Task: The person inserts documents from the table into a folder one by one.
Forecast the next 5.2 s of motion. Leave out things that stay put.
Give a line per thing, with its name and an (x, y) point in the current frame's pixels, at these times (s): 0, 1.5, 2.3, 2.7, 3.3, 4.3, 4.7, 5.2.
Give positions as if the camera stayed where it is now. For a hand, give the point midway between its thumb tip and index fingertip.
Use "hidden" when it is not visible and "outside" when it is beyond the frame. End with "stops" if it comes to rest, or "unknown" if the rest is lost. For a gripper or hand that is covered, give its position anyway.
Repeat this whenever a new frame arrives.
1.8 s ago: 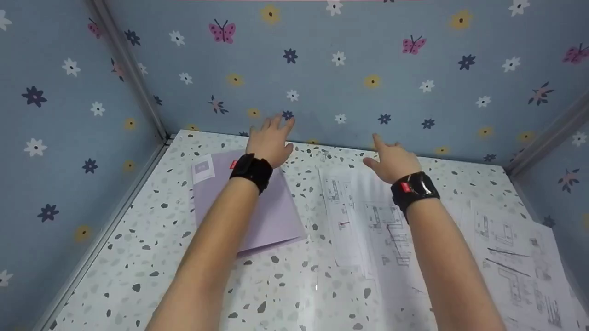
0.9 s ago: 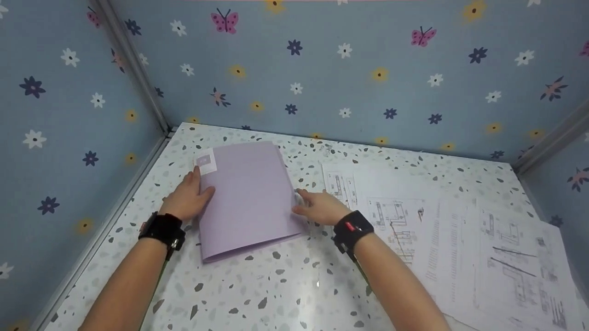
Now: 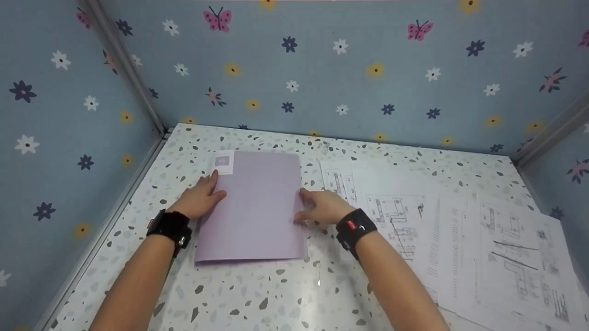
purple folder with metal clip: (253, 206) (271, 215) (269, 214) (268, 215) (266, 210) (218, 212) stops
left hand: (213, 176) (232, 183) (264, 237) (268, 250) (246, 239) (105, 207) (160, 221) (196, 219)
right hand: (290, 200) (310, 218) (306, 214) (308, 212) (308, 218) (306, 219) (306, 217) (312, 220)

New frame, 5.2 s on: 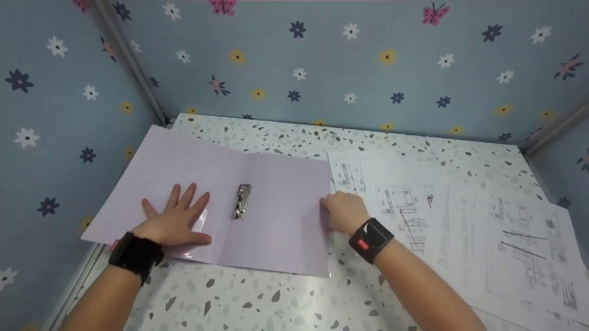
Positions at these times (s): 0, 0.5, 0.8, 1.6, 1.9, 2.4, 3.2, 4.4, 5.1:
left hand: (204, 212) (213, 219) (223, 208) (241, 203) (240, 205) (240, 206) (239, 206) (238, 206) (235, 200)
right hand: (321, 212) (315, 205) (307, 209) (283, 205) (244, 214) stops

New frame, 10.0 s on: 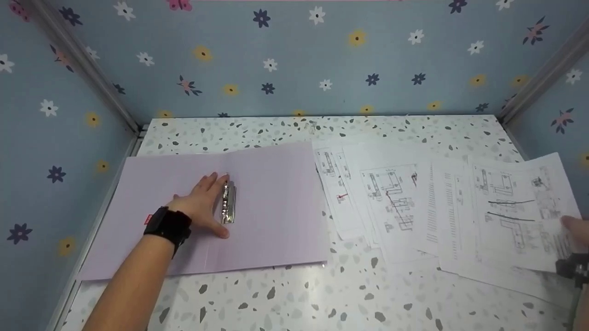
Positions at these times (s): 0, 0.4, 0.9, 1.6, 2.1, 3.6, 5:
technical drawing sheet with two black strokes: hidden hidden (431, 154) (301, 199) (279, 203) (270, 204) (270, 204)

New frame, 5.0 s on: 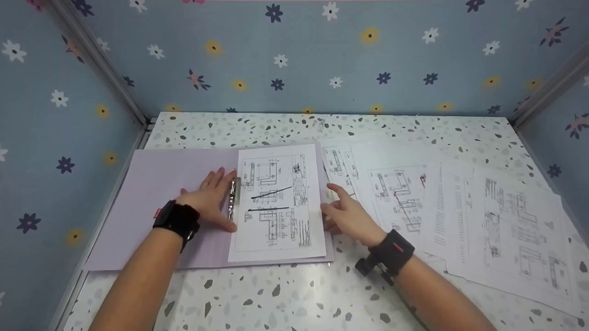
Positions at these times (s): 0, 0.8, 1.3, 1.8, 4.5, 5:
technical drawing sheet with thin outlines: (524, 230) (524, 230) (524, 230) (524, 230) hidden (498, 181)
right hand: (317, 191) (326, 200) (424, 188) unknown

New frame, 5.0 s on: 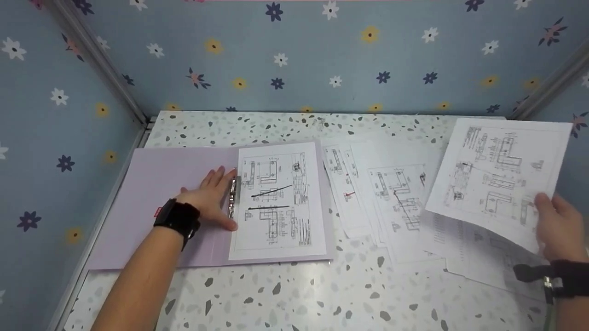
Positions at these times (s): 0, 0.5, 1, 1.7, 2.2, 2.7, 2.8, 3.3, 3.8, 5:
technical drawing sheet with thin outlines: (497, 179) (427, 173) (345, 182) (289, 198) (284, 199) (278, 200) stops
right hand: (531, 190) (450, 185) (371, 185) (315, 193) (307, 198) (304, 201) (304, 201) (305, 202) (304, 202) (305, 195)

